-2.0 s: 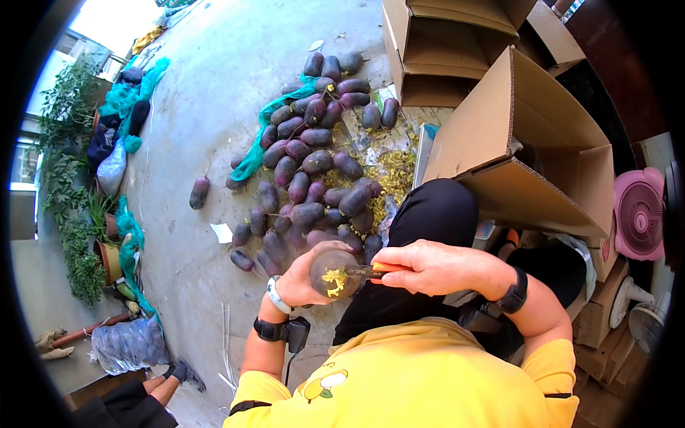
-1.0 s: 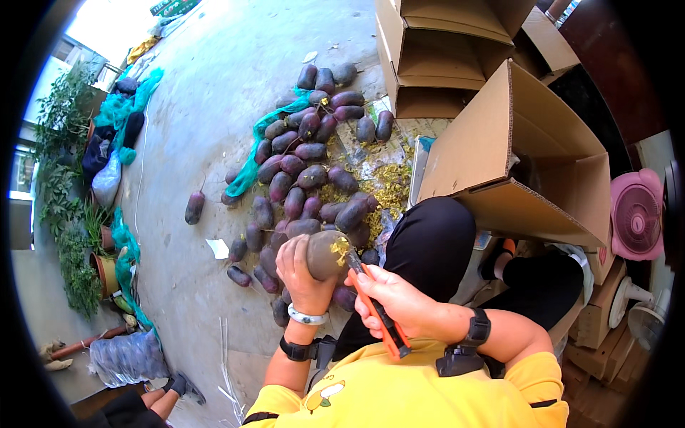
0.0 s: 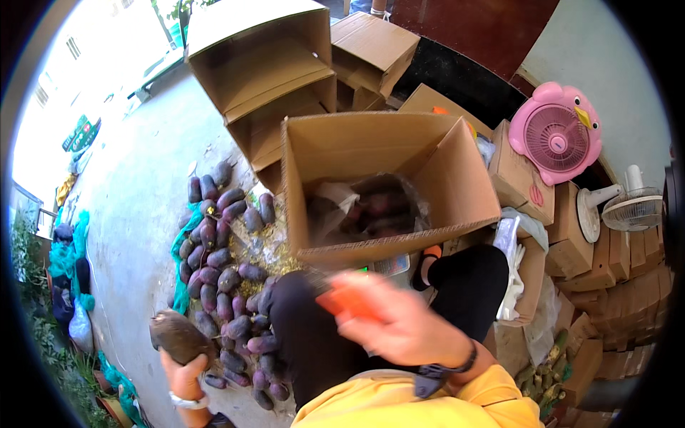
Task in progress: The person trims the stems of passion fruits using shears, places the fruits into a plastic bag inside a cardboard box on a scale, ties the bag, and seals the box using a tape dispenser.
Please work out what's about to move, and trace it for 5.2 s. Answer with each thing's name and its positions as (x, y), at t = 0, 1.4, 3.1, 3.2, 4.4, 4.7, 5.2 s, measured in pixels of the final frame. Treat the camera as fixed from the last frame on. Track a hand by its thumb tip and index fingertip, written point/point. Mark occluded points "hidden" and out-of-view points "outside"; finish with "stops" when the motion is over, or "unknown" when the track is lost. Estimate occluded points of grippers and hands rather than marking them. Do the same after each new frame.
dark purple radish with yellow sprouts: (182, 338) (346, 222) hidden hidden hidden hidden hidden
orange and black utility knife: (348, 301) (514, 211) (517, 220) (521, 218) hidden hidden hidden
plump purple radish: (209, 232) (209, 232) (209, 232) (209, 232) (208, 227) (232, 245) (260, 244)
open cardboard packing box: (383, 187) (388, 204) (365, 205) stops
left hand: (202, 357)/(180, 322) (340, 256)/(342, 251) (266, 342)/(250, 328) (266, 342)/(251, 327) (225, 229)/(215, 223) (248, 250)/(249, 249) (243, 227)/(240, 223)
right hand: (353, 327)/(344, 283) (493, 217)/(504, 200) (520, 195)/(519, 190) (521, 195)/(520, 192) (529, 169)/(524, 175) (501, 127)/(497, 134) (494, 129)/(490, 135)

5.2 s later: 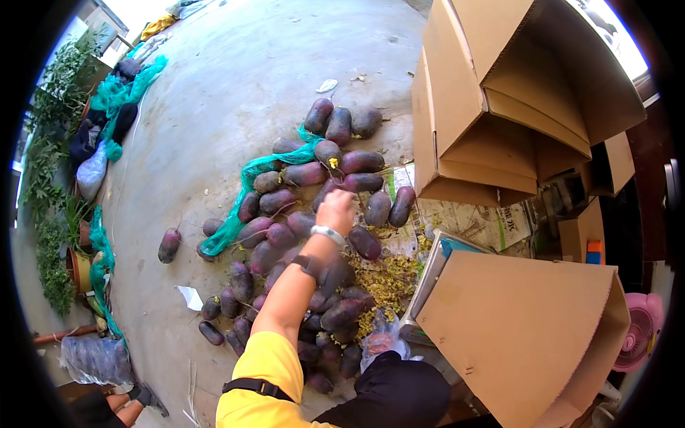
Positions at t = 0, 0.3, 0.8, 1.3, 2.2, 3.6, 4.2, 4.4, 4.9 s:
orange and black utility knife: hidden hidden hidden hidden (581, 414) outside outside outside outside
purple radish with a long thin root: (305, 173) (309, 174) (310, 179) (310, 185) (287, 367) (302, 423) (279, 423) (270, 415) (242, 378)
left hand: (354, 206)/(353, 199) (305, 181)/(305, 170) (325, 159)/(318, 150) (305, 194)/(308, 178) (273, 350)/(271, 333) (267, 380)/(301, 382) (250, 408)/(256, 369) (244, 401)/(229, 368) (213, 365)/(218, 346)
right hand: (616, 301)/(610, 300) (607, 322)/(601, 320) (597, 339)/(591, 336) (595, 347)/(589, 343) (602, 409)/(604, 395) outside outside outside outside

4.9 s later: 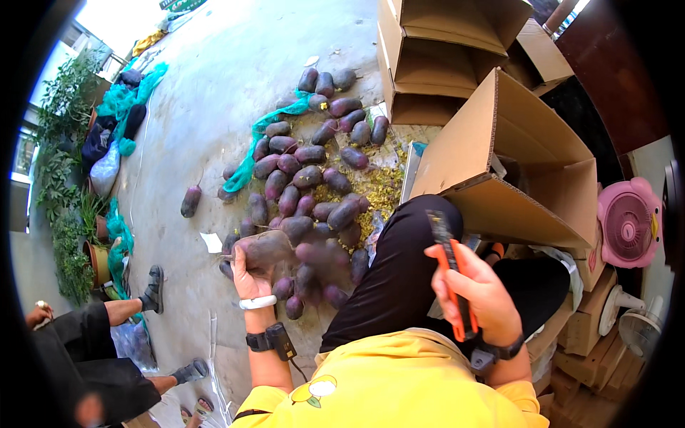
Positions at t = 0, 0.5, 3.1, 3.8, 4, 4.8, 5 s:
orange and black utility knife: (452, 276) (604, 270) hidden hidden hidden hidden hidden
purple radish with a long thin root: (263, 251) (388, 121) hidden hidden hidden hidden hidden
clear plastic bag of radishes: hidden (518, 179) (518, 188) (499, 186) (503, 187) (487, 192) (502, 189)
left hand: (238, 249)/(242, 240) (380, 136)/(324, 49) (485, 154)/(484, 126) (449, 148)/(445, 140) (467, 144)/(462, 135) (466, 161)/(464, 155) (475, 161)/(470, 163)
right hand: (449, 276)/(436, 254) (606, 258)/(611, 248) unknown

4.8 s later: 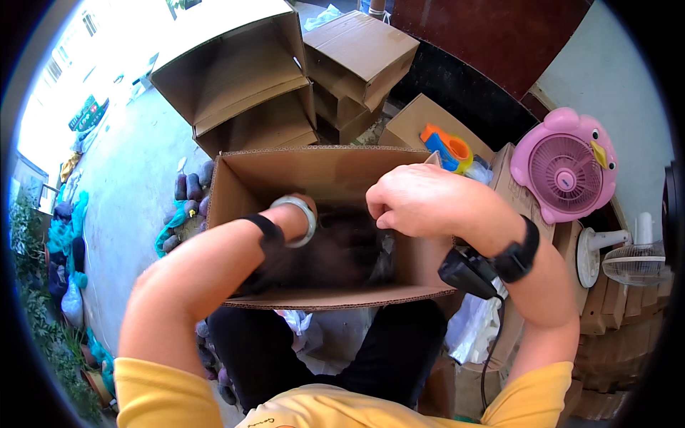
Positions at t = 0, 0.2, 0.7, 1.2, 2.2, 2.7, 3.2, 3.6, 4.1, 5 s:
clear plastic bag of radishes: (326, 251) (329, 251) (342, 248) (328, 248) (328, 254) (320, 256) (320, 252) (326, 256) (344, 261) (322, 249)
left hand: (295, 229)/(297, 221) (290, 234)/(291, 235) (308, 256)/(301, 246) (295, 250)/(296, 239) (311, 230)/(317, 221) (310, 244)/(305, 236) (296, 228)/(290, 225) (319, 214)/(318, 220) (322, 227)/(321, 227) (298, 241)/(297, 232)
right hand: (390, 222)/(389, 214) (368, 227)/(367, 225) (399, 250)/(396, 246) (354, 233)/(361, 227) (316, 229)/(299, 204) (326, 236)/(315, 226) (336, 263)/(335, 263) (324, 223)/(321, 221) (322, 236)/(316, 224) (342, 274)/(343, 269)

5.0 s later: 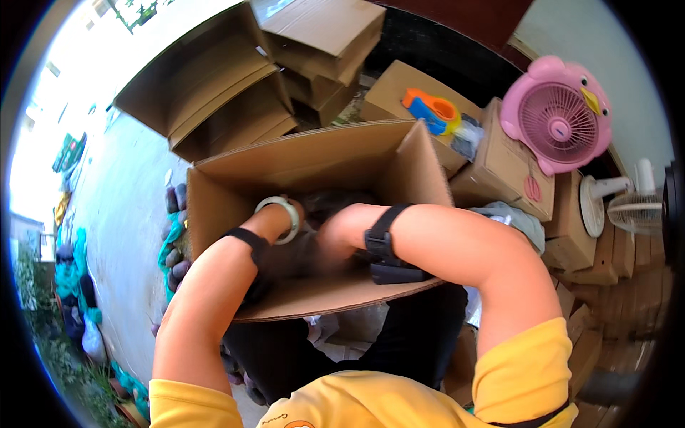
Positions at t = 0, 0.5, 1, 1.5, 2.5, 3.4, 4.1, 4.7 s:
open cardboard packing box: (319, 223) (322, 217) (292, 204) (269, 196) (267, 211) (284, 207) (309, 205) (301, 209)
small red and yellow packet: hidden hidden hidden hidden hidden (440, 357) (323, 207) (317, 203)
left hand: (290, 232)/(288, 223) (235, 188)/(239, 157) (157, 208)/(147, 186) (141, 208)/(133, 185) (151, 221)/(142, 196) (163, 237)/(157, 212) (193, 244)/(186, 204) (219, 291)/(217, 296)
right hand: (340, 258)/(340, 252) (487, 194)/(465, 167) (437, 367)/(433, 367) (420, 344)/(426, 339) (417, 338)/(425, 334) (438, 351)/(437, 349) (366, 239)/(369, 199) (405, 150)/(414, 149)

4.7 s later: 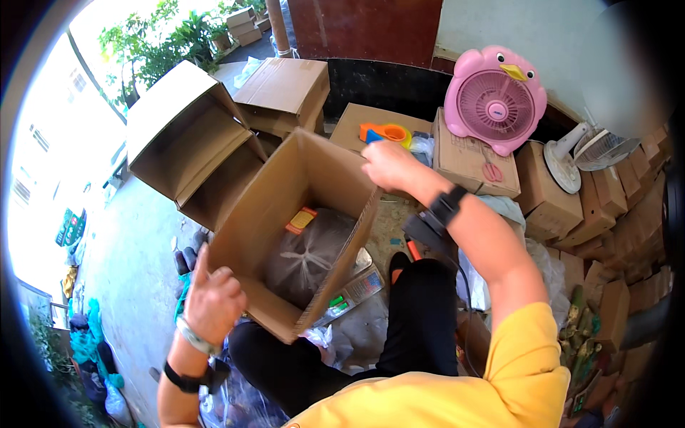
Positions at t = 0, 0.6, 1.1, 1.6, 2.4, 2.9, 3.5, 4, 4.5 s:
pale blue-grey cloth: (503, 209) (503, 209) (481, 205) (485, 200) (487, 199) (500, 198) (493, 202) (493, 202) hidden
left hand: (237, 296)/(236, 302) (324, 318)/(321, 310) (430, 252)/(425, 220) (447, 201)/(435, 208) (447, 211)/(441, 221) (451, 200)/(452, 212) (425, 191)/(427, 205) (450, 153)/(458, 162) (368, 332)/(344, 276)
right hand: (366, 168)/(373, 167) (397, 182)/(396, 185) (438, 215)/(437, 218) (445, 211)/(436, 208) (450, 202)/(445, 206) (444, 209)/(441, 210) (446, 209)/(445, 210) (434, 200)/(435, 192) (374, 149)/(367, 133)

